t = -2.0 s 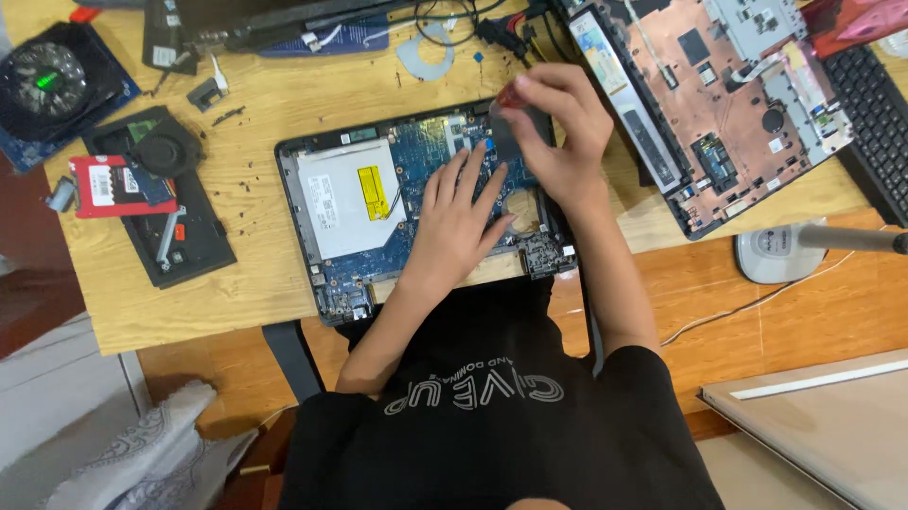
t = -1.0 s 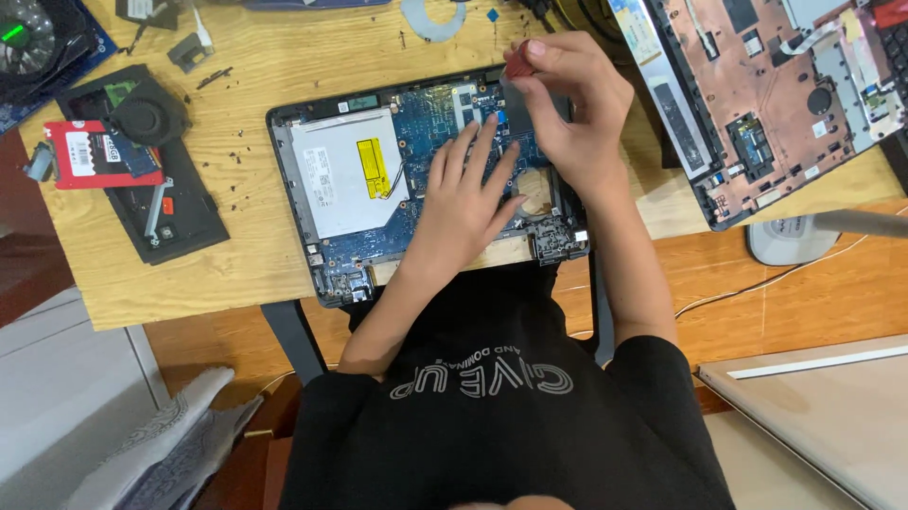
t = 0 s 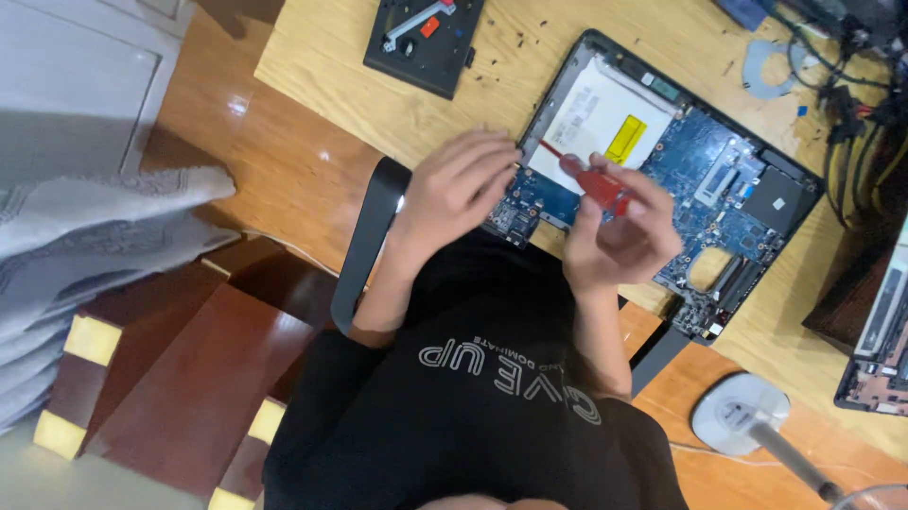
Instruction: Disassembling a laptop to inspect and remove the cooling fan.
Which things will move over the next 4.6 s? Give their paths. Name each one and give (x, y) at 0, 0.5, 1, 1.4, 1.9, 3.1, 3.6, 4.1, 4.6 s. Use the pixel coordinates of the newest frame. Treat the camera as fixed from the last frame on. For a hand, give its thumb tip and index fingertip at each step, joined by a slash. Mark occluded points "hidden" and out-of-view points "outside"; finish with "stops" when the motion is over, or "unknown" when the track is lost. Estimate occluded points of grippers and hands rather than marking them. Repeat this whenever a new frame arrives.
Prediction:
red-handled screwdriver: (590, 180) (542, 153) (509, 145) (478, 136) (469, 126) (716, 252) (740, 264) stops
tiny screw: hidden hidden hidden hidden hidden (613, 139) (653, 150) (642, 159) (639, 165)
left hand: (509, 169)/(514, 150) (431, 92)/(423, 69) (441, 87)/(426, 56) (380, 81)/(372, 54) (371, 35)/(370, 9) (610, 127)/(605, 141) (652, 142)/(648, 155) (640, 151)/(629, 163) (635, 162)/(630, 171)
right hand: (592, 189)/(641, 202) (537, 171)/(585, 186) (500, 171)/(548, 178) (479, 163)/(516, 167) (471, 156)/(509, 160) (746, 287)/(803, 306) (769, 288)/(821, 320) (774, 293)/(827, 317) (768, 295)/(818, 321)

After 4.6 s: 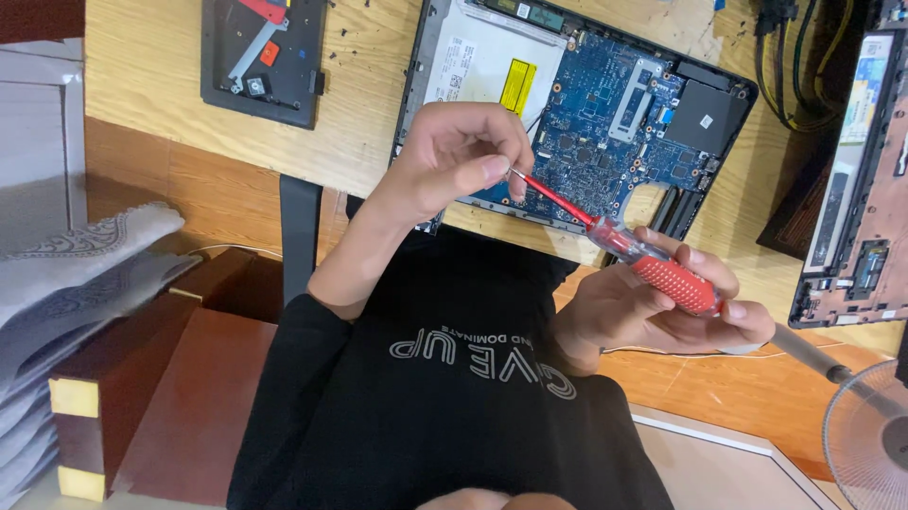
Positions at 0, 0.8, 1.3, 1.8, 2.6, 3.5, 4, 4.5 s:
red-handled screwdriver: (638, 256) (649, 252) (666, 250) (768, 207) (744, 149) stops
tiny screw: (509, 167) (514, 193) (531, 192) (660, 134) (653, 100) stops
left hand: (502, 167)/(504, 173) (506, 189)/(503, 194) (516, 175)/(519, 190) (571, 216)/(563, 204) (632, 220)/(647, 148) (628, 205)/(647, 138) stops
right hand: (666, 286)/(729, 296) (682, 276)/(747, 280) (711, 278)/(771, 284) (799, 237)/(851, 253) (770, 168)/(821, 188) (764, 167)/(807, 182) stops

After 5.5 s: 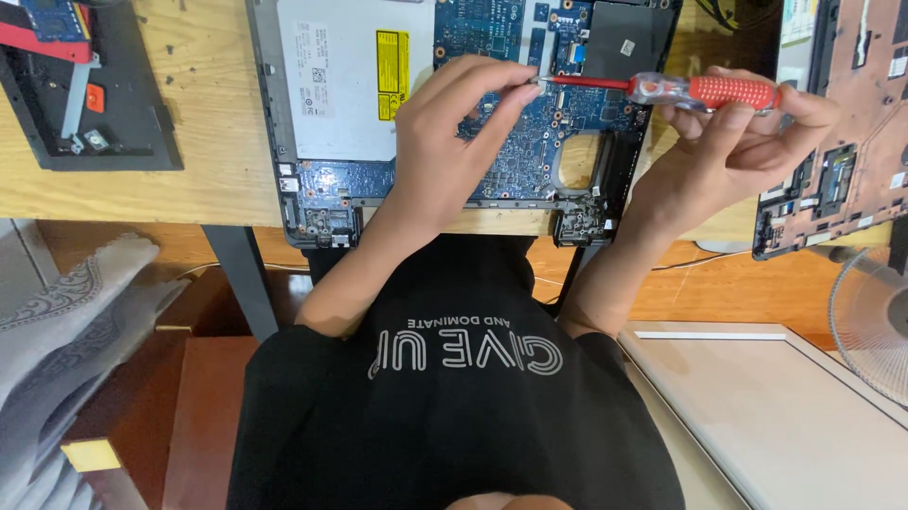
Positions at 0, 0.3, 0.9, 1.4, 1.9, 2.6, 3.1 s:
red-handled screwdriver: (678, 91) (681, 100) (680, 102) (689, 89) (695, 95) (760, 41) (700, 21)
tiny screw: (536, 79) (538, 92) (542, 96) (549, 97) (560, 106) hidden hidden
left hand: (529, 97)/(529, 74) (530, 104)/(534, 81) (534, 107)/(537, 87) (544, 108)/(547, 87) (554, 118)/(556, 99) (588, 159)/(594, 87) (590, 167)/(593, 82)
right hand: (741, 102)/(789, 96) (748, 109)/(784, 104) (742, 116)/(788, 108) (714, 95)/(805, 82) (717, 97)/(807, 87) (737, 55)/(896, 47) (673, 29)/(793, 5)

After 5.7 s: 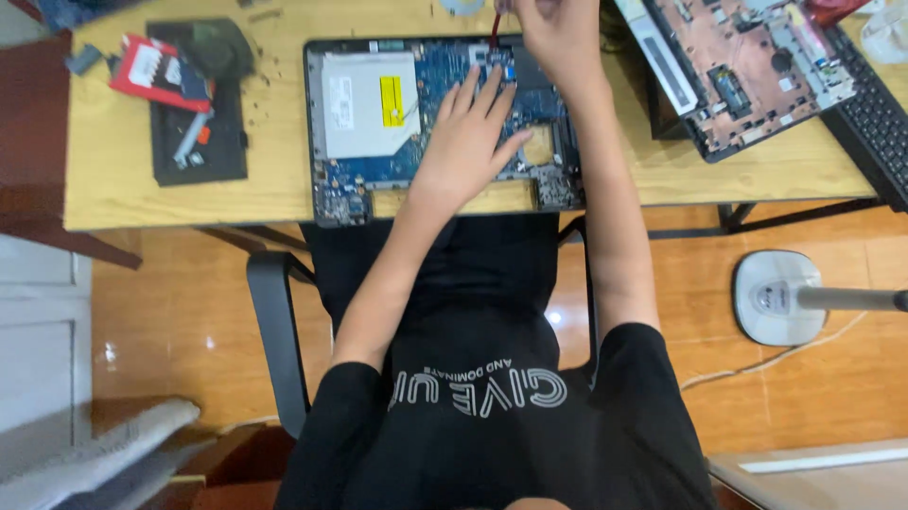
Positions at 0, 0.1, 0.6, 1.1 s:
red-handled screwdriver: (499, 14) outside outside outside
left hand: (527, 132)/(508, 85) (525, 133)/(508, 85) (511, 130)/(495, 85) (494, 140)/(500, 71)

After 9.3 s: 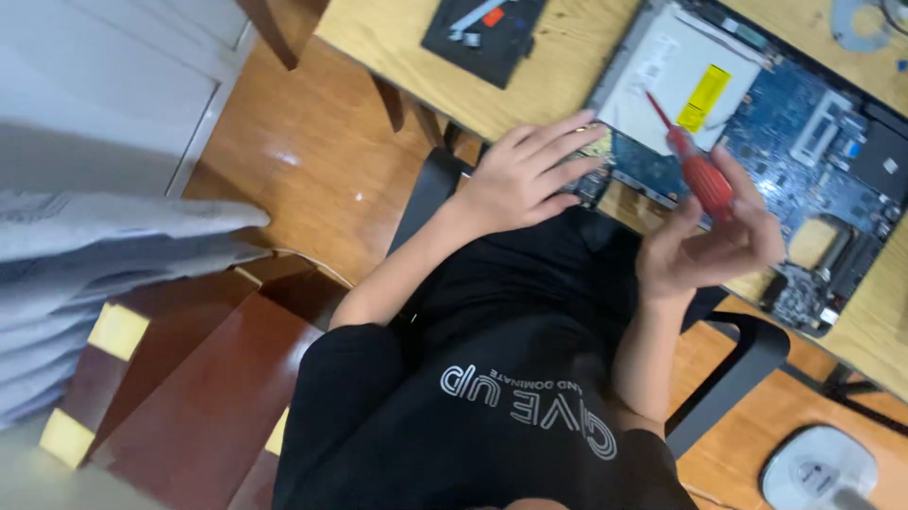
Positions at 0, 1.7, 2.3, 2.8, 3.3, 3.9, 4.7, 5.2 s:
red-handled screwdriver: (695, 167) (696, 202) (742, 214) (724, 214) (767, 235) (752, 184) (736, 142) (736, 142)
black cooling fan: hidden hidden (632, 78) (658, 114) (704, 99) (704, 99) (704, 99) (667, 112)
metal fan cover plate: (861, 23) hidden hidden hidden hidden hidden (670, 149) (748, 153)
left hand: (575, 199)/(599, 158) (601, 42)/(585, 34) (638, 121)/(649, 69) (641, 171)/(649, 117) unknown
right hand: (692, 191)/(740, 201) (701, 231)/(743, 239) (748, 241)/(781, 250) (722, 239)/(758, 257) (762, 265)/(791, 285) (707, 207)/(739, 225) (645, 185)/(695, 163) (709, 180)/(775, 167)

